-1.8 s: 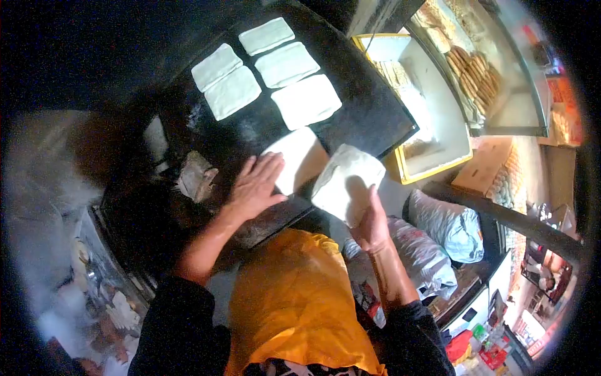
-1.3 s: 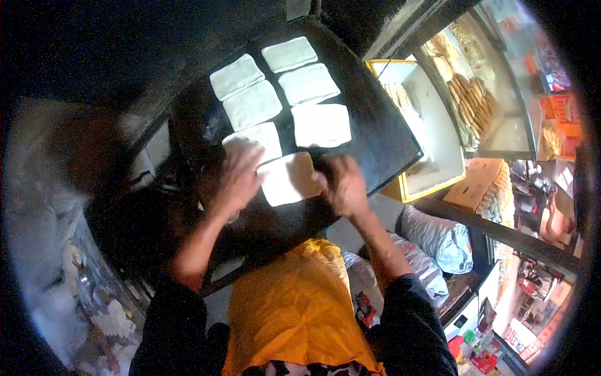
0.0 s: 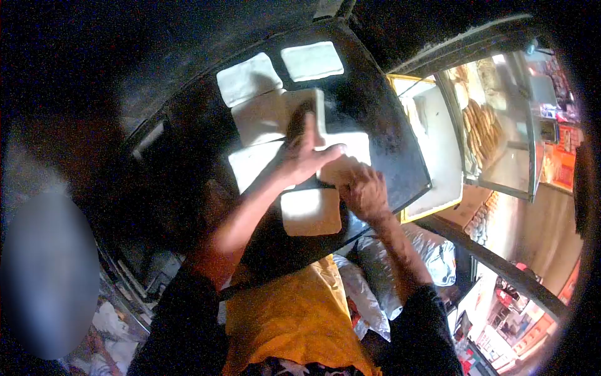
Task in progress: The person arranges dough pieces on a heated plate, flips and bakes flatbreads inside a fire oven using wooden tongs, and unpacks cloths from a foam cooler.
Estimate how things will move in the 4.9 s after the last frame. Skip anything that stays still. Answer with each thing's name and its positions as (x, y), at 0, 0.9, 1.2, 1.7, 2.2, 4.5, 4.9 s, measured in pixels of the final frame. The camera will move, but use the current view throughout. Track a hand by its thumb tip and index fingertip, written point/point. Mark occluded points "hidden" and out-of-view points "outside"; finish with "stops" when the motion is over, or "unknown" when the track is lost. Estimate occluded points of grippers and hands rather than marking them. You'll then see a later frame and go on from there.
square white dough piece: (260, 118) (273, 115) (280, 120) (289, 132) (256, 135) (253, 121) (253, 121)
square white dough piece: (303, 113) (328, 108) stops
left hand: (340, 144)/(309, 104) (250, 114)/(237, 100) (252, 119)/(246, 114) (264, 95)/(255, 79) (249, 150)/(246, 130) (247, 312)/(241, 306) (244, 318)/(239, 310)
right hand: (344, 187)/(347, 164) (291, 131)/(292, 131) (297, 127)/(295, 127) (322, 111)/(300, 110) (296, 85)/(303, 60) (343, 300)/(347, 291) (335, 316)/(340, 311)

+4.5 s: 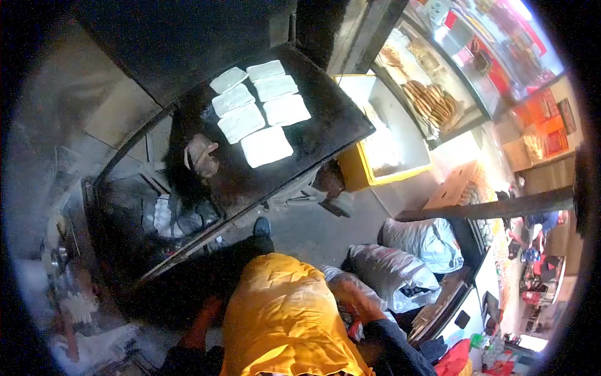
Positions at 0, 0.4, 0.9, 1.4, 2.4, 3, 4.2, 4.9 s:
white cloth: hidden hidden (79, 296) (75, 284) (115, 302) (89, 285) (139, 273) (151, 292)
wooden tongs: hidden hidden (87, 294) (89, 288) (116, 277) (142, 301) (229, 325) (310, 349)
left hand: (224, 299)/(219, 294) (218, 297)/(214, 291) (128, 297)/(125, 290) (89, 281)/(78, 286) (143, 299)/(136, 285) (103, 289)/(93, 286) (166, 272)/(164, 259) (161, 290)/(158, 277)
right hand: (331, 285)/(334, 276) (327, 313)/(333, 308) (271, 304)/(276, 309) (258, 313)/(265, 315) (157, 306)/(162, 303) (169, 317)/(172, 304) (250, 343)/(256, 324) (307, 358)/(320, 352)

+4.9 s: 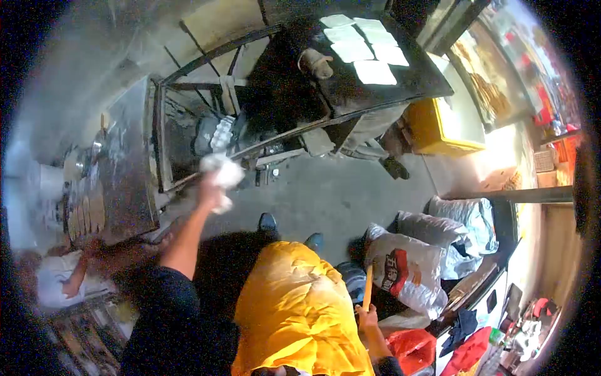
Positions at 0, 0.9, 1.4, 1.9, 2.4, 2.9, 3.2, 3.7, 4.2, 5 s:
black metal griddle plate: (368, 58) (368, 58) (368, 58) (368, 58) (368, 58) (368, 58) (368, 58) (360, 63) (360, 66) (315, 74)
white cloth: (222, 177) (150, 209) (125, 199) (134, 203) (229, 177) (249, 104) (270, 58) (318, 56) (312, 60) (257, 78)
wooden tongs: (368, 290) (345, 262) (316, 265) (333, 286) (389, 223) (354, 243) (328, 243) (306, 251) (304, 227) (333, 131)
left hand: (223, 189)/(222, 175) (148, 221)/(141, 216) (143, 201)/(133, 189) (143, 199)/(134, 187) (216, 181)/(213, 173) (237, 105)/(238, 102) (264, 64)/(263, 63) (301, 81)/(330, 63) (309, 81)/(328, 66) (253, 99)/(271, 83)
right hand: (356, 305)/(368, 302) (353, 270)/(355, 274) (317, 281)/(330, 285) (319, 309)/(327, 302) (381, 240)/(379, 250) (344, 262)/(346, 269) (318, 262)/(320, 271) (294, 269)/(294, 276) (292, 250)/(292, 260) (326, 172)/(326, 175)

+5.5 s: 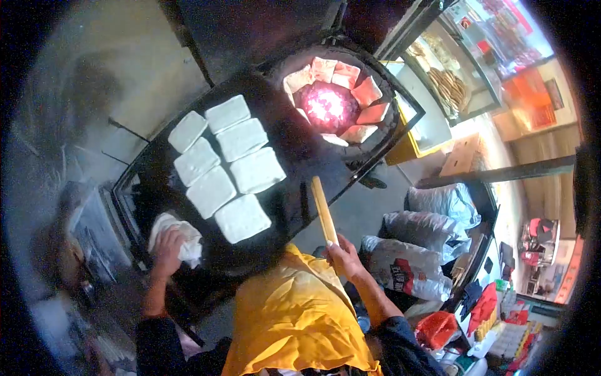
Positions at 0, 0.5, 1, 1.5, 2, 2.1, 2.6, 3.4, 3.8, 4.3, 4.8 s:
white cloth: (177, 238) (214, 306) (172, 339) (144, 318) stops
wooden tongs: (325, 214) (357, 213) (349, 236) (384, 187) (374, 140) (371, 139) (387, 136) (369, 144) (376, 124) (388, 130) (374, 133)
square toasted flatbread: hidden hidden hidden (332, 139) (332, 139) (331, 137) (348, 122) (328, 132) stops
left hand: (178, 249)/(184, 239) (197, 304)/(200, 296) (170, 335)/(159, 332) (259, 310)/(255, 308) (317, 288)/(317, 286) (322, 285)/(320, 281) (310, 265)/(310, 263) (308, 266)/(302, 261) (318, 251)/(312, 250) (316, 258)/(311, 256) (304, 262)/(300, 259)
right hand: (331, 242)/(328, 241) (366, 235)/(364, 231) (361, 257)/(358, 249) (396, 217)/(398, 199) (396, 151)/(392, 134) (388, 144)/(383, 132) (394, 141)/(391, 146) (402, 153)/(398, 150) (396, 123)/(388, 112) (401, 133)/(404, 142) (403, 156)/(394, 141)

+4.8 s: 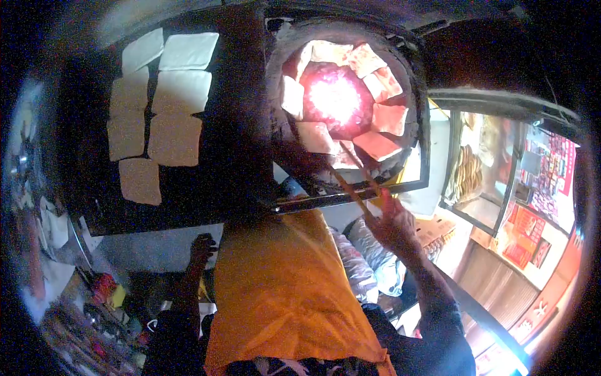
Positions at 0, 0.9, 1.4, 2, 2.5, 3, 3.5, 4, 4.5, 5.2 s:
wooden tongs: (358, 180) (400, 173) (412, 159) (409, 180) (416, 142) (423, 131) (435, 125) (409, 108) (413, 140) (421, 102)
square toasted flatbread: (377, 145) (377, 146) (381, 143) (383, 156) (378, 149) stops
square toasted flatbread: (389, 118) (389, 118) (389, 118) (389, 118) (391, 121) (395, 134) stops
square toasted flatbread: (382, 85) (382, 85) (382, 85) (382, 85) (382, 85) (382, 85) (382, 85) (389, 89) (405, 102) (398, 103)
left hand: (210, 242)/(209, 234) (208, 237)/(209, 230) (254, 254)/(256, 249) (265, 257)/(263, 251) (271, 259)/(267, 250) (269, 258)/(266, 251) (262, 249)/(264, 244) (263, 261)/(260, 253) (265, 246)/(262, 239) (265, 250)/(262, 244)
right hand: (366, 228)/(371, 206) (408, 199)/(416, 180) (430, 172)/(432, 167) (420, 191)/(416, 197) (425, 163)/(426, 159) (442, 138)/(437, 126) (445, 147)/(450, 130) (410, 119)/(407, 106) (417, 138)/(408, 139) (432, 124)/(436, 113)

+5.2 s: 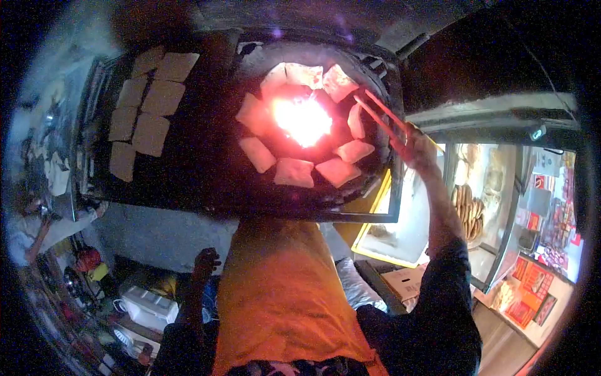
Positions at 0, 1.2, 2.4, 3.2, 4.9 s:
wooden tongs: (384, 118) (381, 148) (377, 120) (390, 95) (364, 100)
square toasted flatbread: (338, 83) (338, 83) (340, 89) hidden (344, 93)
left hand: (211, 254)/(213, 249) (206, 252)/(210, 249) (211, 260)/(211, 254) (207, 260)/(210, 255) (219, 272)/(218, 268)
right hand: (396, 143)/(405, 133) (385, 159)/(394, 167) (392, 128)/(381, 134) (397, 118)/(407, 113) (373, 95)/(366, 98)

